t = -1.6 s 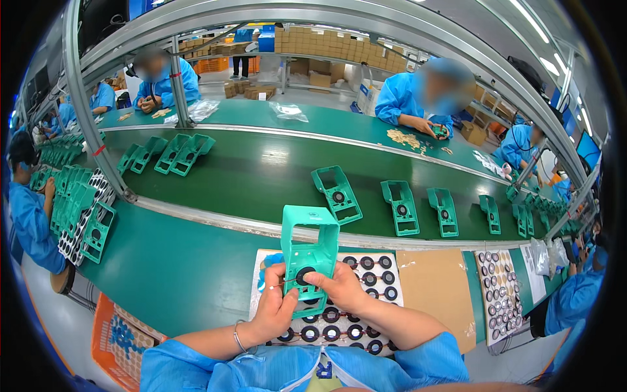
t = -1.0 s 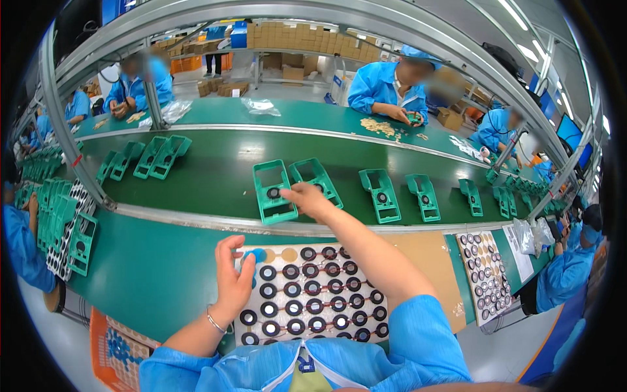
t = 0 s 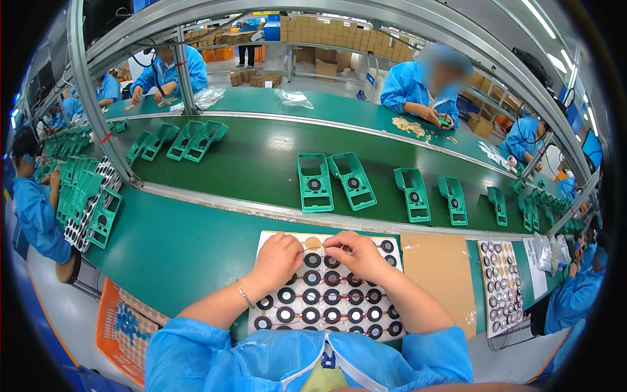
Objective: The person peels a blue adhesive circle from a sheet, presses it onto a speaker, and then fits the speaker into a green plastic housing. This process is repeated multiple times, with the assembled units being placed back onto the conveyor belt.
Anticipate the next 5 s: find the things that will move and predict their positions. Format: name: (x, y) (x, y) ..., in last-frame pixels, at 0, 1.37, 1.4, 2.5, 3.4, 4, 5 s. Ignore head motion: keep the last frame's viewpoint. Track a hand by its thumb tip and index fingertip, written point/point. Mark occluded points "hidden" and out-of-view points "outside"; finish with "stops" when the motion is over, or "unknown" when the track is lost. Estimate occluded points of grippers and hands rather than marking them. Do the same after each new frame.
round black speaker with wire: hidden (319, 267) (318, 268) (329, 257) (331, 255) (315, 268) (314, 268)
left hand: (299, 256)/(301, 253) (315, 273)/(311, 275) (315, 273)/(311, 276) (305, 265)/(309, 256) (291, 256)/(290, 240) (310, 275)/(309, 276) (306, 270)/(307, 272)
right hand: (330, 251)/(328, 248) (328, 280)/(319, 258) (328, 279)/(319, 258) (334, 269)/(334, 247) (337, 266)/(335, 245) (319, 279)/(315, 259) (318, 280)/(313, 259)

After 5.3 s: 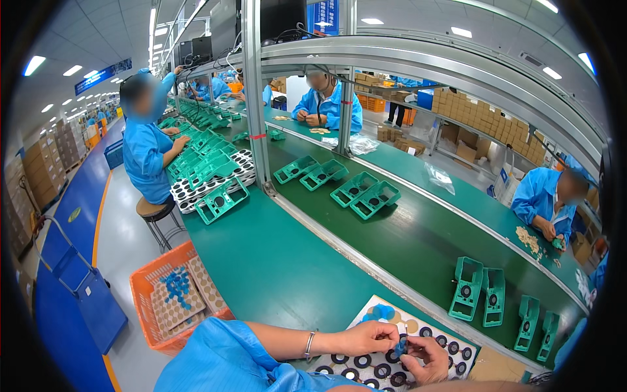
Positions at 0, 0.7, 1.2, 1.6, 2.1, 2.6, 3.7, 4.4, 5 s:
green plastic housing: (375, 199) (375, 199) (375, 199) (375, 199) (375, 199) (375, 199) (423, 257) (452, 321) (455, 319)
round black speaker with wire: (404, 345) (415, 346) (447, 326) (445, 332) (444, 330) (444, 328) (458, 323) stops
blue adhesive circle: (400, 348) (403, 346) (392, 313) (389, 315) (388, 314) (388, 314) (388, 314) hidden hidden
left hand: (393, 346)/(391, 348) (392, 345)/(390, 347) (382, 322)/(383, 320) (375, 321)/(374, 319) (377, 302)/(376, 300) (393, 240)/(385, 219) (417, 257)/(421, 256) (430, 337)/(436, 319) (429, 339)/(437, 319)
right hand: (401, 360)/(410, 339) (414, 353)/(421, 336) (436, 338)/(440, 322) (431, 343)/(436, 327) (432, 339)/(436, 324) (435, 336)/(440, 323) (446, 334)/(451, 324) (436, 341)/(446, 326) (434, 341)/(446, 324)

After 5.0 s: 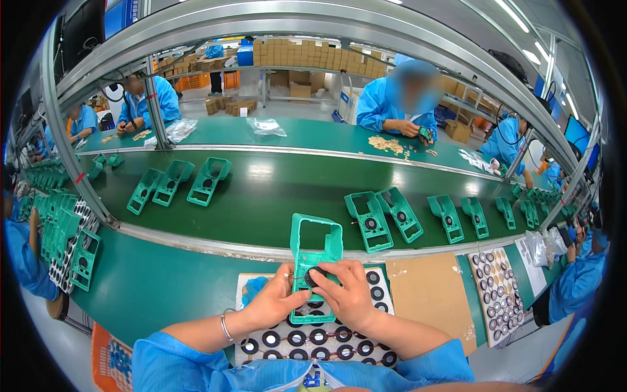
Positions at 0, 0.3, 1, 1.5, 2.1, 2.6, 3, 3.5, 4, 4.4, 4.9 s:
green plastic housing: (315, 268) (309, 264) (269, 236) (259, 209) (247, 224) stops
round black speaker with wire: (315, 277) (308, 277) (266, 242) (259, 211) (247, 227) stops
round black speaker with wire: (295, 301) (295, 301) (295, 301) (295, 301) hidden hidden hidden hidden hidden (309, 287) (295, 306)
left hand: (309, 292)/(307, 268) (303, 286)/(300, 263) (278, 243)/(273, 229) (264, 209)/(251, 210) (303, 308)/(307, 297) (311, 305)/(312, 293) (310, 298)/(310, 291) (308, 296)/(310, 288) (309, 294)/(306, 289) (308, 295)/(303, 289) (299, 294)/(301, 294)
right hand: (318, 290)/(315, 273) (308, 299)/(306, 272) (378, 250)/(378, 233) (325, 287)/(322, 280) (324, 304)/(321, 296) (324, 295)/(325, 290) (323, 294)/(322, 288) (320, 300)/(316, 282) (317, 299)/(312, 284) (314, 293)/(311, 280) (311, 292)/(301, 286)

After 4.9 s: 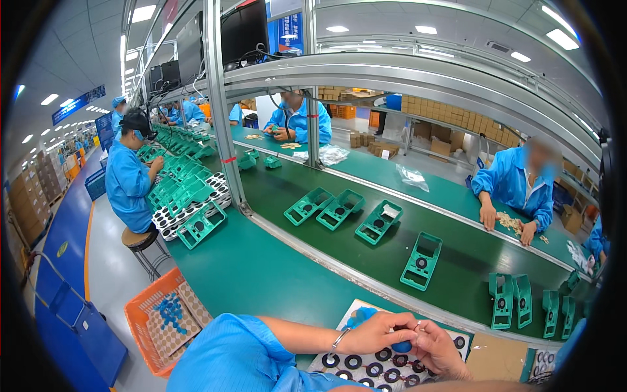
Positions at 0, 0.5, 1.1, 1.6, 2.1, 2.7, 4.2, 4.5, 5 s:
green plastic housing: (379, 221) (379, 221) (379, 221) (379, 221) (379, 221) (379, 221) (417, 235) (428, 249) (445, 315)
round black speaker with wire: (403, 343) (407, 344) (419, 331) (424, 332) (422, 333) (424, 326) (444, 319) (452, 317) (439, 319)
blue adhesive circle: (402, 345) (407, 346) hidden hidden hidden (407, 332) (379, 330) (379, 330) hidden
left hand: (413, 333)/(412, 334) (411, 334)/(411, 336) (404, 334)/(405, 338) (409, 333)/(409, 337) (403, 336)/(405, 338) (396, 332)/(395, 334) (412, 243)/(398, 232) (420, 248)/(414, 252) (413, 330)/(418, 317)
right hand: (420, 336)/(412, 329) (419, 340)/(401, 335) (411, 344)/(420, 328) (414, 343)/(419, 323) (409, 346)/(416, 326) (420, 333)/(420, 319) (439, 329)/(443, 313) (445, 328)/(453, 313) (430, 338)/(441, 322)

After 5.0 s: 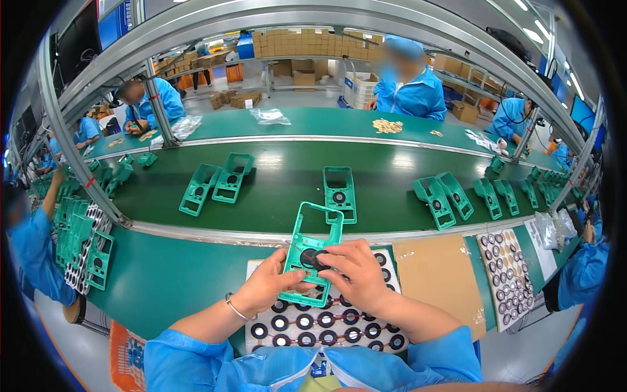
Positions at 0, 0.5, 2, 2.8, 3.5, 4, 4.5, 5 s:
green plastic housing: (312, 254) (316, 256) (296, 199) (308, 224) stops
round black speaker with wire: (311, 259) (309, 260) (297, 202) (309, 226) stops
left hand: (304, 272)/(305, 256) (312, 281)/(310, 262) (290, 199)/(293, 198) (326, 257)/(326, 252) (309, 261)/(307, 252) (316, 267)/(314, 251) (308, 260)/(313, 259) (308, 269)/(312, 267)
right hand: (326, 274)/(325, 256) (323, 278)/(317, 263) (339, 239)/(342, 234) (334, 257)/(335, 253) (319, 264)/(310, 258) (317, 260)/(319, 246) (320, 270)/(318, 254) (320, 276)/(317, 256)

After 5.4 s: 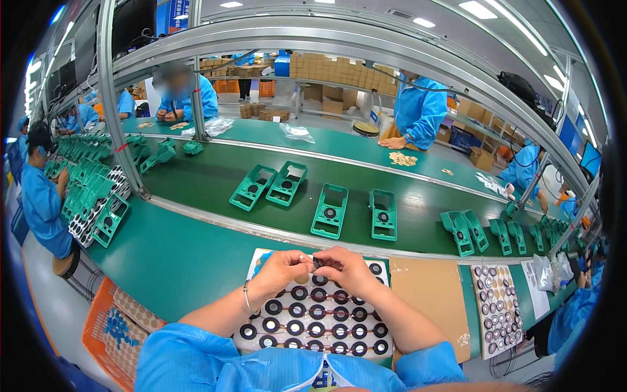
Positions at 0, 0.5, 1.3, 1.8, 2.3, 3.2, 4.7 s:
green plastic housing: (287, 183) (287, 183) (296, 184) (315, 191) (311, 251) stops
round black speaker with wire: (318, 263) (328, 248) (345, 236) (352, 238) (308, 259) (308, 263) (312, 263)
blue adhesive circle: (312, 264) (277, 262) (275, 260) (275, 260) hidden hidden hidden
left hand: (309, 266)/(312, 265) (272, 260)/(270, 261) (300, 195)/(281, 189) (309, 191)/(306, 191) (305, 274)/(304, 254) (306, 284)/(301, 260) (303, 288)/(302, 257)
right hand: (318, 272)/(316, 257) (332, 251)/(326, 238) (348, 237)/(347, 227) (356, 240)/(358, 227) (317, 273)/(318, 259) (312, 277)/(312, 262) (313, 264)/(312, 258)

